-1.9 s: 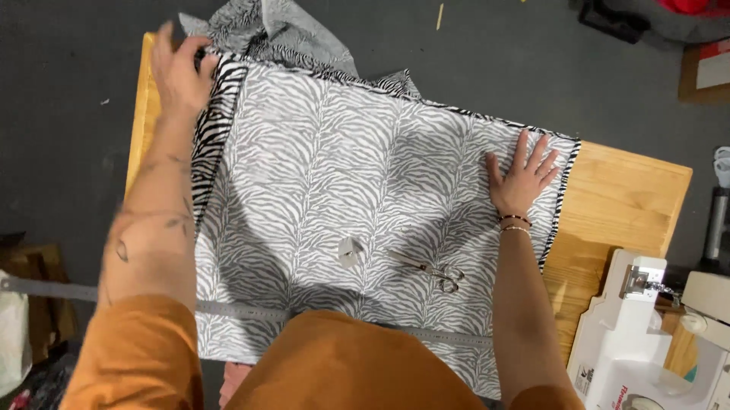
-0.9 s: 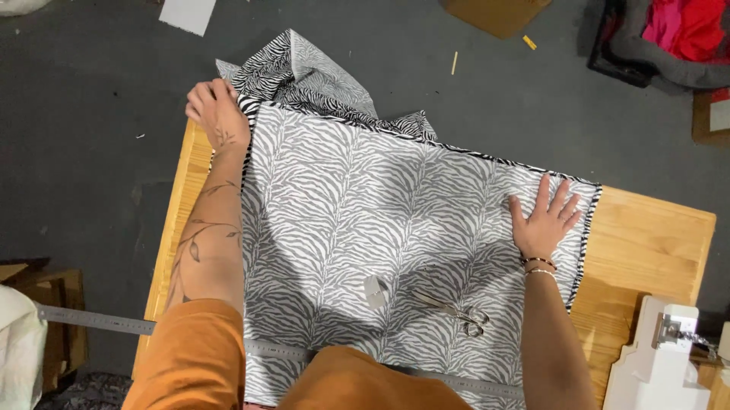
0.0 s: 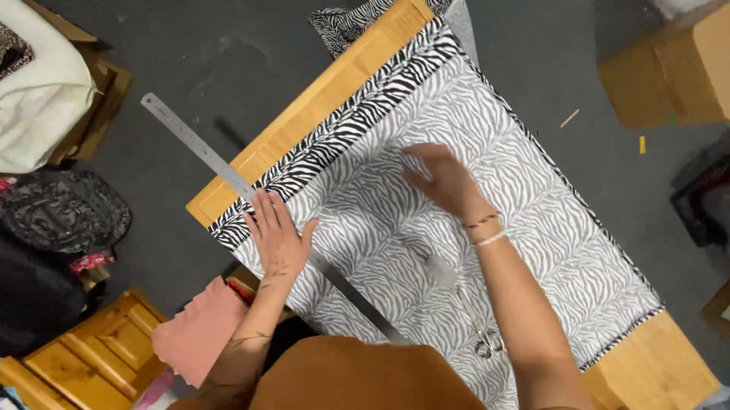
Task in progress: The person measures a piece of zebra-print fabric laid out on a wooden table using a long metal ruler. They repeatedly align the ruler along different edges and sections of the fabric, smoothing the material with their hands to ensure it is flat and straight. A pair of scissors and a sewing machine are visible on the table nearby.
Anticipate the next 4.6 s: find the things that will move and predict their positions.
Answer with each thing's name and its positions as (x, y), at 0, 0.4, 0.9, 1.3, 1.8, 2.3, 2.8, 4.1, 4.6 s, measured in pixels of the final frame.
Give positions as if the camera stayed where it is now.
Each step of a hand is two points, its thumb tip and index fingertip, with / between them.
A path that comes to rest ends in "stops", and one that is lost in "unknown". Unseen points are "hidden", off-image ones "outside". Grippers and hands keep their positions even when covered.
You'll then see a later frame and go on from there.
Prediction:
zebra-print fabric: (439, 228) (439, 228) (439, 228) (439, 228) (424, 227) (435, 235) stops
left hand: (318, 221)/(274, 194) (368, 167)/(336, 134) (418, 120)/(398, 72) (437, 104)/(415, 51) (435, 100)/(417, 49) (435, 99)/(418, 49) (432, 107)/(430, 57) outside outside
right hand: (404, 172)/(401, 151) (355, 153)/(352, 110) (402, 68)/(418, 29) (423, 44)/(443, 12) (423, 8)/(430, 17) outside/(478, 6) (556, 31)/(545, 27) outside (497, 386)/(528, 384)

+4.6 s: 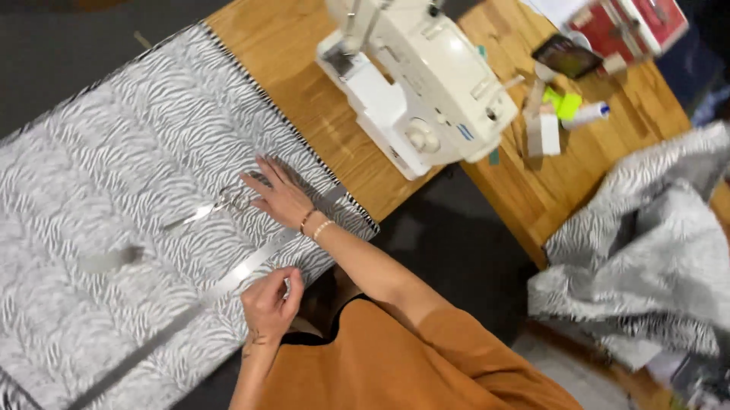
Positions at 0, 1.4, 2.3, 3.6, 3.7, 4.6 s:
silver scissors: (212, 208) outside outside (24, 272) stops
zebra-print fabric: (143, 228) (170, 233) (151, 240) (149, 230) stops
left hand: (293, 272)/(295, 274) outside outside outside outside (267, 282)/(274, 264)
right hand: (253, 201)/(241, 174) outside outside outside outside (398, 223)/(394, 220)

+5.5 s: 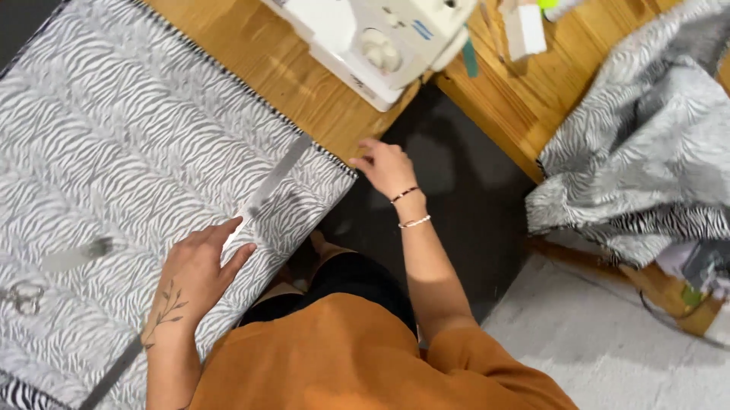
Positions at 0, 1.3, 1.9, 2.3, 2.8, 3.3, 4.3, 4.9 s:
long metal ruler: (128, 359) (110, 366) (120, 355) (120, 354) (120, 352) (142, 341) outside outside
left hand: (249, 246)/(242, 222) (150, 331)/(84, 336) (151, 333)/(83, 337) (146, 333)/(79, 337) (146, 331)/(77, 336) (149, 346)/(134, 349) outside outside
right hand: (353, 160)/(358, 147) (264, 187)/(242, 163) (269, 187)/(248, 162) (268, 186)/(248, 161) (266, 186)/(245, 161) (273, 183)/(270, 170) (79, 51)/(73, 46) (71, 23)/outside

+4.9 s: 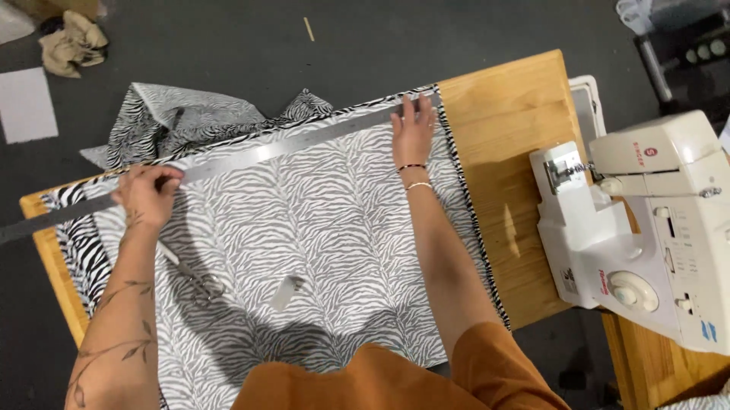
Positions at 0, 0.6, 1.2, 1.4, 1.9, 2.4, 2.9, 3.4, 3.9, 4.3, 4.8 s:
long metal ruler: (205, 171) (237, 155) (239, 154) (236, 155) (192, 170) (182, 167) (217, 147) (170, 170) (76, 205) (86, 198) (78, 202)
zebra-print fabric: (291, 262) (291, 262) (291, 262) (291, 262) (291, 262) (291, 262) (291, 262) (291, 262) (291, 262) (274, 254) (259, 258)
left hand: (176, 180)/(180, 178) (179, 170)/(173, 165) (182, 169)/(175, 165) (180, 171)/(173, 165) (163, 207)/(129, 196) (109, 220)/(64, 220) (121, 216)/(66, 213) (100, 212)/(59, 203) (98, 208)/(53, 203) (120, 204)/(62, 200) (106, 207)/(49, 214)
right hand: (395, 113)/(405, 97) (403, 108)/(419, 93) (403, 108)/(419, 92) (402, 108)/(416, 93) (399, 102)/(424, 83) (394, 108)/(402, 99) (413, 97)/(419, 95) (403, 106)/(406, 90) (39, 192)/(33, 182) (48, 189)/(47, 185) (42, 190)/(45, 184)

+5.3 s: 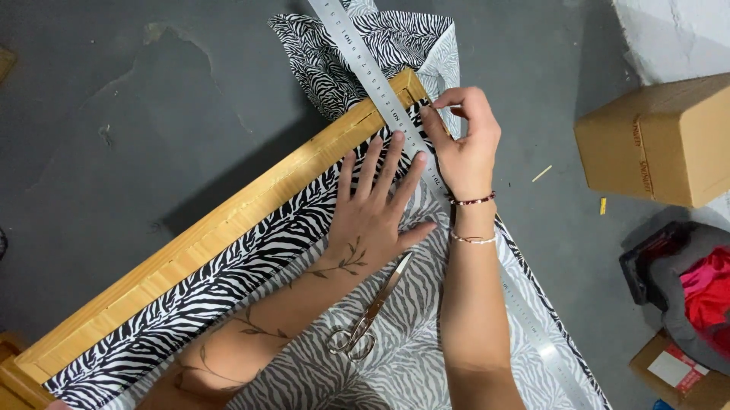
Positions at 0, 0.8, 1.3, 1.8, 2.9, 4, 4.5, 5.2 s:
long metal ruler: (437, 182) (431, 181) (435, 185) (442, 192) (445, 190) (498, 263) (510, 296) (528, 316)
zebra-print fabric: (382, 351) (381, 350) (383, 350) (387, 352) (385, 352) (399, 381) stops
left hand: (439, 220)/(424, 152) (433, 221)/(421, 150) (435, 220)/(426, 151) (440, 220)/(422, 152) (440, 218)/(420, 148) (444, 232)/(435, 169) (387, 174)/(367, 153) (414, 205)/(412, 162)
right hand: (422, 107)/(439, 104) (406, 115)/(417, 99) (406, 114)/(417, 100) (454, 99)/(446, 96) (427, 121)/(436, 109) (540, 392)/(587, 386) outside outside

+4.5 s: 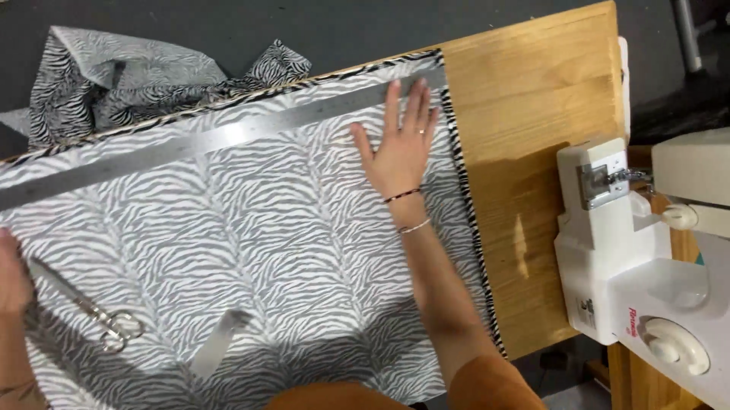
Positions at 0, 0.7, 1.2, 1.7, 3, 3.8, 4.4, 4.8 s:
long metal ruler: (143, 157) (113, 168) (50, 186) (47, 187) outside (27, 190) (33, 189) (5, 197)
left hand: (6, 230)/(13, 229) outside outside outside outside outside outside outside
right hand: (352, 122)/(397, 80) (348, 123)/(389, 79) (347, 123)/(383, 81) stops

